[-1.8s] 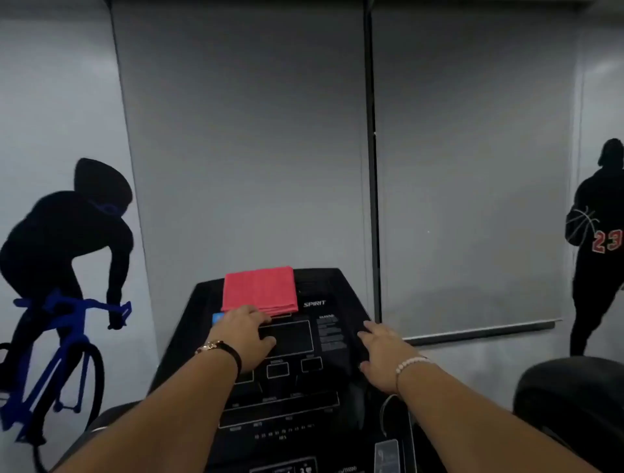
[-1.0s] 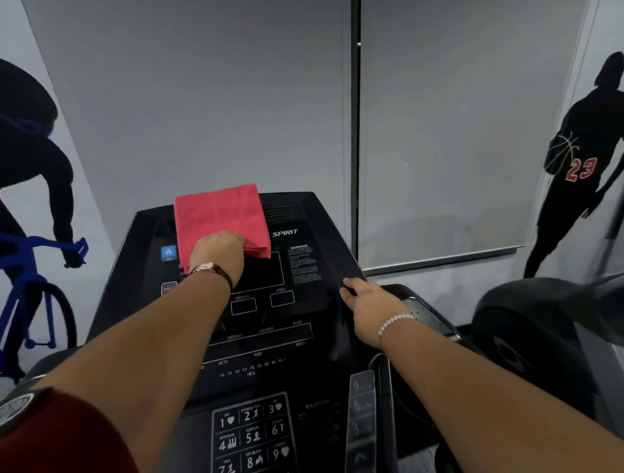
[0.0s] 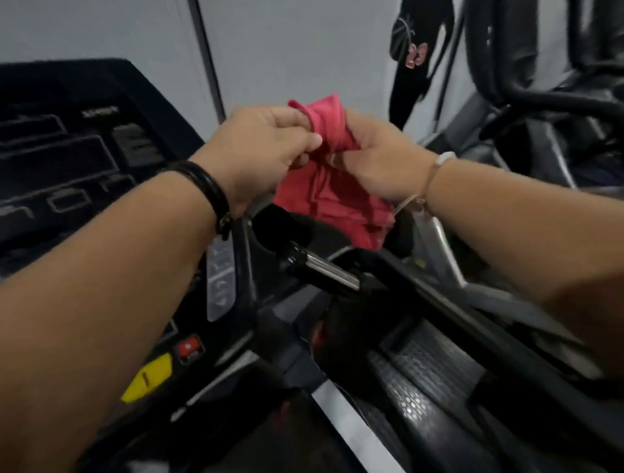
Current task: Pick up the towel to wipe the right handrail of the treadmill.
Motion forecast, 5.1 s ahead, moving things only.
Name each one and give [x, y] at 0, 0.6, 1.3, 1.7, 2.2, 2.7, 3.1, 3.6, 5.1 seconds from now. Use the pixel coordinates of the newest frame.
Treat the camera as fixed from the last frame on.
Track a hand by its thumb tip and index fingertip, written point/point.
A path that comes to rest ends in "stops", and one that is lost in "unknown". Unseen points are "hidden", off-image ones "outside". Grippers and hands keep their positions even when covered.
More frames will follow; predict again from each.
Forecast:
pink towel: [330, 185] outside outside outside outside outside outside outside hidden
left hand: [313, 142]/[324, 149] [571, 372]/[548, 350] [584, 411]/[553, 385] [593, 402]/[554, 368] [585, 403]/[551, 370] [583, 403]/[551, 370] [584, 402]/[550, 368] [588, 402]/[550, 368] [592, 402]/[554, 368]
right hand: [321, 162]/[305, 131] outside outside/[596, 406] outside outside/[590, 421] outside outside/[572, 417] outside/[598, 401] unknown

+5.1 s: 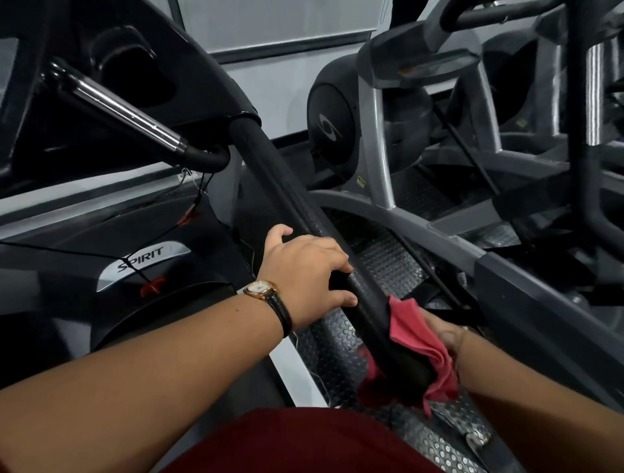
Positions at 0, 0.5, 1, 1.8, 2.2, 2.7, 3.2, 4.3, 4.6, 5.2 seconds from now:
pink towel: hidden [377, 322] [401, 352] [365, 304] [385, 330] [391, 326] [349, 292] [347, 301] [354, 319] [343, 286]
left hand: [367, 291]/[356, 262] [366, 290]/[356, 261] [362, 292]/[355, 262] [301, 261]/[336, 228] [300, 262]/[336, 229] [297, 259]/[337, 229] [288, 258]/[334, 226] [288, 264]/[335, 226] stops

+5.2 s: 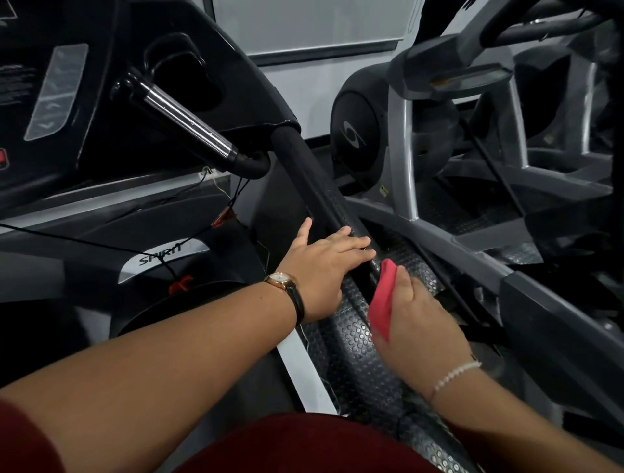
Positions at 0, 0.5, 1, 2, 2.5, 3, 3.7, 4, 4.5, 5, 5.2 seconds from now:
pink towel: [382, 300] [380, 290] [386, 305] [374, 306] [371, 300] [400, 321] [402, 311] [358, 266] [396, 304] [362, 272] [387, 307]
left hand: [331, 278]/[377, 242] [330, 275]/[378, 241] [328, 276]/[378, 241] [324, 274]/[378, 239] [323, 274]/[379, 239] [303, 242]/[355, 212] stops
right hand: [368, 320]/[397, 258] [367, 306]/[392, 257] [373, 275]/[391, 257] [358, 297]/[393, 265] [363, 309]/[388, 250] [359, 293]/[386, 254] [362, 280]/[374, 244] [363, 277]/[376, 233] [350, 294]/[368, 255] [349, 285]/[379, 247] [351, 292]/[373, 238]

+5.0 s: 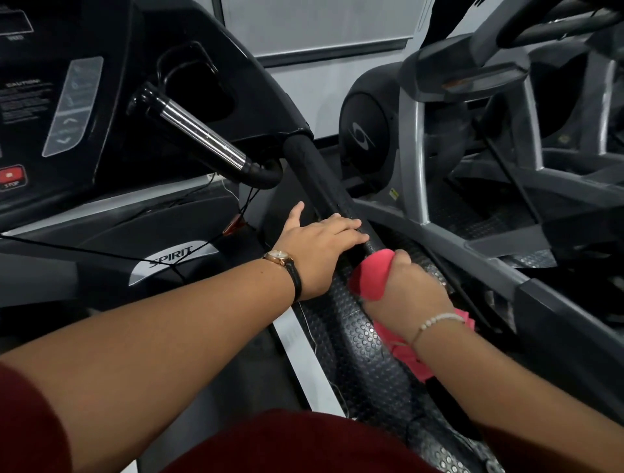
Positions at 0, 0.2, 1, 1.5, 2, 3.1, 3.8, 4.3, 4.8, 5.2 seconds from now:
pink towel: [377, 285] [403, 321] [376, 290] [368, 287] [374, 281] [387, 308] [411, 322] [411, 319] [403, 316] [408, 299]
left hand: [316, 258]/[370, 226] [315, 256]/[369, 226] [313, 255]/[370, 224] [312, 256]/[371, 224] [308, 255]/[370, 225] [308, 257]/[370, 225] [389, 282]/[420, 251] [428, 310]/[420, 291] [445, 278]/[418, 283] [409, 282]/[409, 277]
right hand: [364, 298]/[394, 259] [366, 306]/[388, 249] [350, 293]/[391, 239] [355, 283]/[397, 217] [361, 303]/[393, 258] [357, 295]/[387, 257] [448, 305]/[430, 277] [452, 306]/[449, 297] [453, 316]/[454, 289] [443, 300]/[444, 290]

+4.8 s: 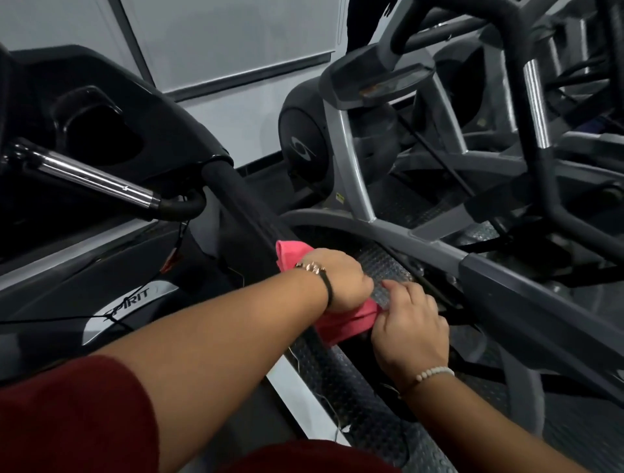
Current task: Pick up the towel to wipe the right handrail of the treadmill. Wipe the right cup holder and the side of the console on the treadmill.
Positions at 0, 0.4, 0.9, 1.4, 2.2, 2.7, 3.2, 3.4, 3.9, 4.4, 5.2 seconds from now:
pink towel: [341, 317] [340, 300] [338, 303] [340, 305] [337, 298] [334, 300] [331, 303] [333, 301] [328, 296] [271, 260] [268, 241]
left hand: [370, 273]/[351, 282] [334, 284]/[339, 279] [335, 295]/[338, 277] [349, 271]/[330, 280] [327, 285]/[333, 271] [335, 275]/[339, 269] [331, 283]/[339, 274] [337, 276]/[345, 268] [328, 270]/[338, 251] [185, 249]/[191, 198] [157, 222]/[164, 175]
right hand: [383, 307]/[383, 280] [370, 294]/[373, 284] [367, 298]/[369, 287] [372, 303]/[370, 290] [370, 299]/[367, 287] [371, 301]/[365, 288] [370, 300]/[367, 290] [371, 302]/[366, 291] [358, 277]/[354, 263] [280, 278]/[271, 237] [269, 259]/[289, 211]

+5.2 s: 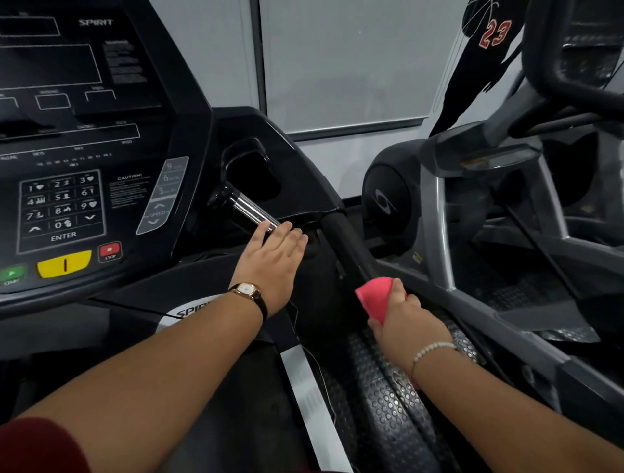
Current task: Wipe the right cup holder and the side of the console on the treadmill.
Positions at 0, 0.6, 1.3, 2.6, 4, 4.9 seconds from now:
pink towel: [375, 296] [384, 309] [396, 315] [396, 332] [377, 301] [368, 285]
left hand: [292, 260]/[307, 222] [288, 261]/[308, 224] [289, 262]/[308, 224] [289, 264]/[307, 226] [296, 261]/[317, 230] [278, 163]/[276, 153]
right hand: [374, 315]/[400, 273] [367, 282]/[398, 287] [354, 312]/[377, 279] [366, 323]/[396, 299] [381, 310]/[399, 270] [369, 297]/[388, 261]

